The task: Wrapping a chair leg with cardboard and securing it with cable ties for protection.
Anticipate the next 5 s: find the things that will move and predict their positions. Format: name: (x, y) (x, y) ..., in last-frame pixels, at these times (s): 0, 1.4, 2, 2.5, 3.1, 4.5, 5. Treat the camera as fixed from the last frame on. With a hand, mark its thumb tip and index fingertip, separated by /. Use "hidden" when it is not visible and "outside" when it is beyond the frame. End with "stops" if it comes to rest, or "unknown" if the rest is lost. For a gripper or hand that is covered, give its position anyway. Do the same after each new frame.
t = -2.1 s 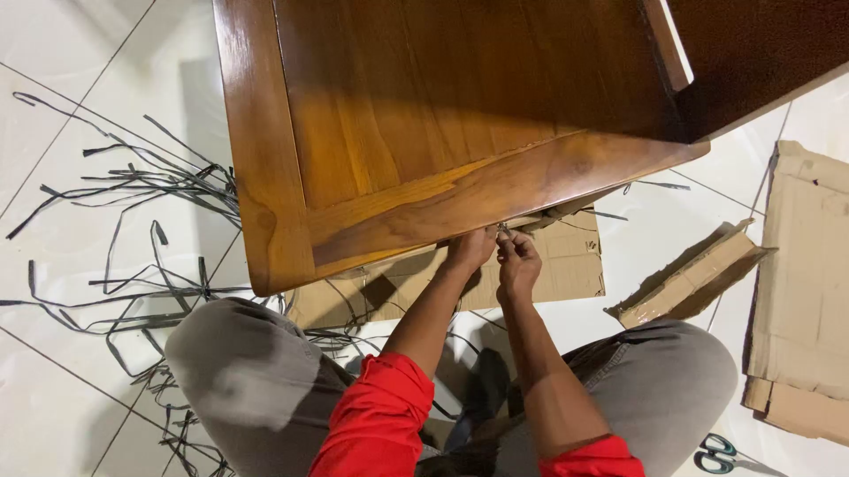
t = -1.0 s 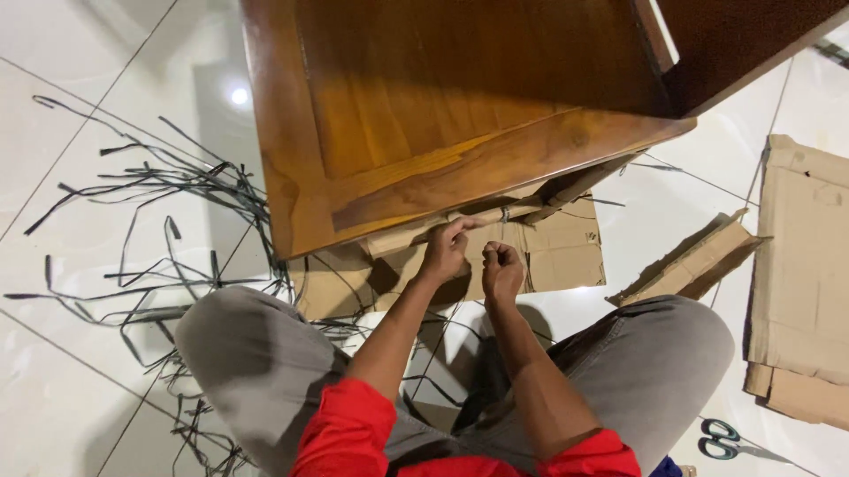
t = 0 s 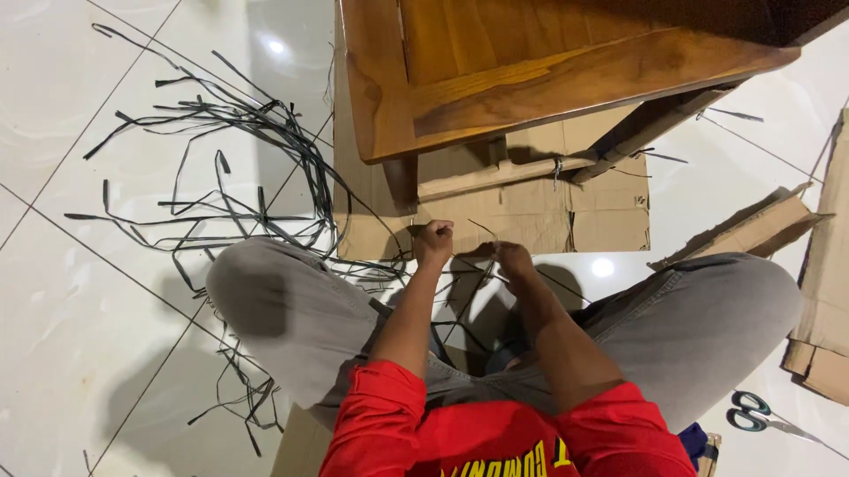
black plastic tie strip: (483, 238) (466, 235) (472, 221) (480, 226) (477, 216) (453, 204) (455, 205)
left hand: (447, 230)/(453, 226) (468, 208)/(465, 210) (439, 196)/(440, 197) (443, 197)/(442, 198) (474, 206)/(474, 209) (455, 179)/(451, 180) (454, 176)/(442, 191)
right hand: (496, 268)/(490, 252) (472, 233)/(470, 232) (496, 225)/(496, 233) (519, 238)/(524, 240) (483, 221)/(481, 225) (461, 197)/(461, 193) (460, 197)/(460, 191)

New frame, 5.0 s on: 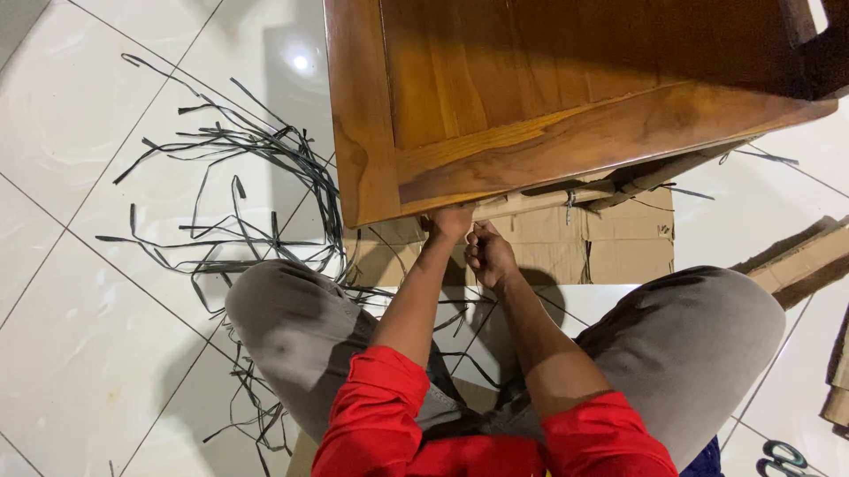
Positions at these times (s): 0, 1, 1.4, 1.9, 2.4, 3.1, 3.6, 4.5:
black plastic tie strip: (471, 233) (474, 219) stops
left hand: (471, 201)/(458, 215) (469, 227)/(472, 224) (472, 228)/(472, 226) (470, 225)/(471, 222) (468, 222)/(465, 211) (478, 216)/(476, 219) (476, 222)/(470, 220) (477, 211)/(470, 207)
right hand: (476, 229)/(476, 223) (482, 203)/(482, 217) (481, 198)/(491, 208) (542, 192)/(539, 185) (492, 225)/(486, 219) (490, 219)/(491, 219) (489, 222)/(492, 217) (489, 222)/(484, 215)

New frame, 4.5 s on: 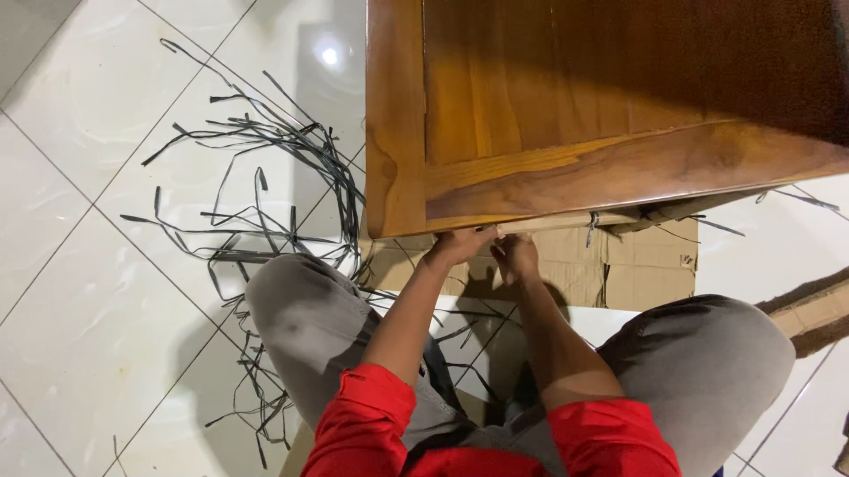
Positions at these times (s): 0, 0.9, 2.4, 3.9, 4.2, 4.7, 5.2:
left hand: (498, 226)/(491, 221) (491, 216)/(474, 197) (504, 227)/(492, 217) (491, 228)/(479, 212) (494, 230)/(480, 211) (492, 223)/(480, 236) (491, 215)/(465, 244)
right hand: (507, 237)/(502, 230) (495, 253)/(501, 259) (507, 232)/(509, 230) (500, 241)/(498, 237) (506, 239)/(504, 234) (503, 237)/(505, 234) (502, 243)/(499, 239)

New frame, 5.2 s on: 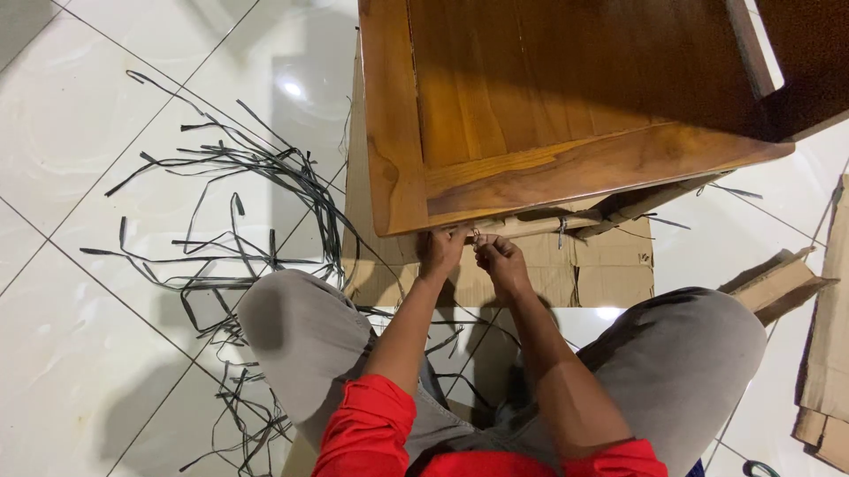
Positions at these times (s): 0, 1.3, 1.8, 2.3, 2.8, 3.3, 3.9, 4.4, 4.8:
left hand: (471, 222)/(447, 252) (454, 224)/(448, 218) (452, 220)/(448, 218) (454, 215)/(455, 227) (468, 229)/(459, 222) (460, 228)/(453, 230) (468, 234)/(456, 233) (461, 233)/(461, 247) (467, 230)/(464, 237)
right hand: (483, 247)/(480, 244) (483, 262)/(478, 257) (488, 264)/(483, 252) (480, 247)/(482, 253) (477, 249)/(480, 255) (474, 251)/(474, 251) (476, 233)/(473, 234) stops

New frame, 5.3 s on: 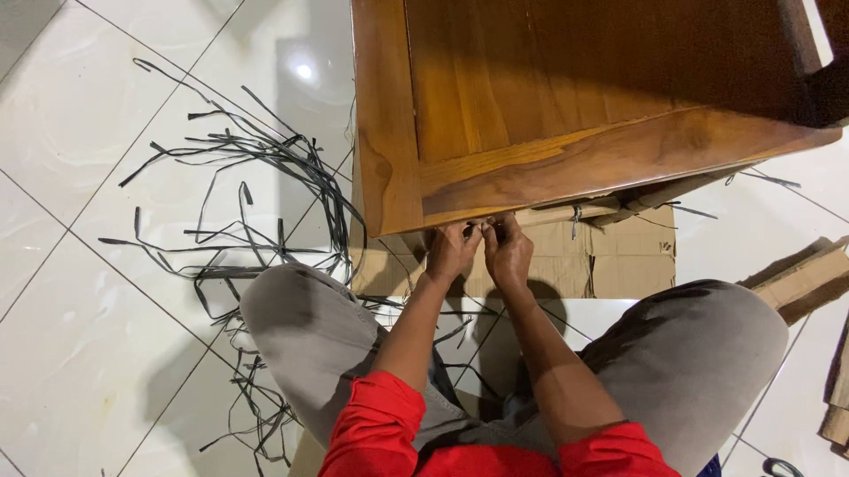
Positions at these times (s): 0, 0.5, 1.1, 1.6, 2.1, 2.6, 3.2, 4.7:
black plastic tie strip: (483, 227) (483, 226) (480, 227) (479, 229) (481, 233) (478, 245) (486, 237) (486, 237)
black plastic tie strip: hidden hidden hidden hidden hidden hidden (470, 290) (505, 247)
left hand: (478, 223)/(471, 240) (475, 226)/(472, 237) (471, 226)/(477, 221) (473, 229)/(478, 224) (471, 224)/(475, 223) (467, 228)/(469, 225) (457, 242)/(478, 227) (483, 259)/(486, 258)
right hand: (486, 227)/(490, 225) (484, 228)/(487, 229) (485, 228)/(483, 233) (484, 230)/(483, 234) (485, 246)/(483, 248) (477, 270)/(476, 273) (491, 286)/(490, 286) (530, 252)/(537, 246)

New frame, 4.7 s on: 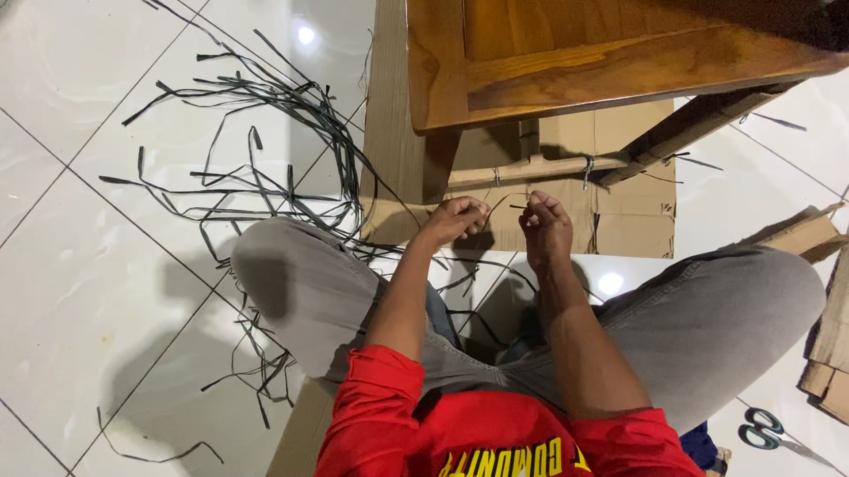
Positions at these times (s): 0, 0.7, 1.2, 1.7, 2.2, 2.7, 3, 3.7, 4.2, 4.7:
black plastic tie strip: (505, 197) (501, 202) (514, 226) (526, 185) (534, 190) (524, 188) (526, 177) hidden hidden (531, 203)
left hand: (483, 211)/(486, 213) (502, 222)/(499, 222) (509, 235)/(507, 236) (518, 176)/(524, 168) (528, 172)/(533, 154) (521, 177)/(530, 159) (528, 179)/(539, 162) (525, 199)/(534, 186) (523, 192)/(530, 171) (521, 197)/(525, 180)
right hand: (530, 200)/(536, 195) (534, 202)/(534, 208) (522, 204)/(522, 204) (537, 194)/(534, 196) (531, 184)/(533, 185) (528, 183)/(525, 187) (526, 181)/(524, 188) (571, 144)/(572, 155) (596, 154)/(593, 159) (550, 195)/(554, 182)

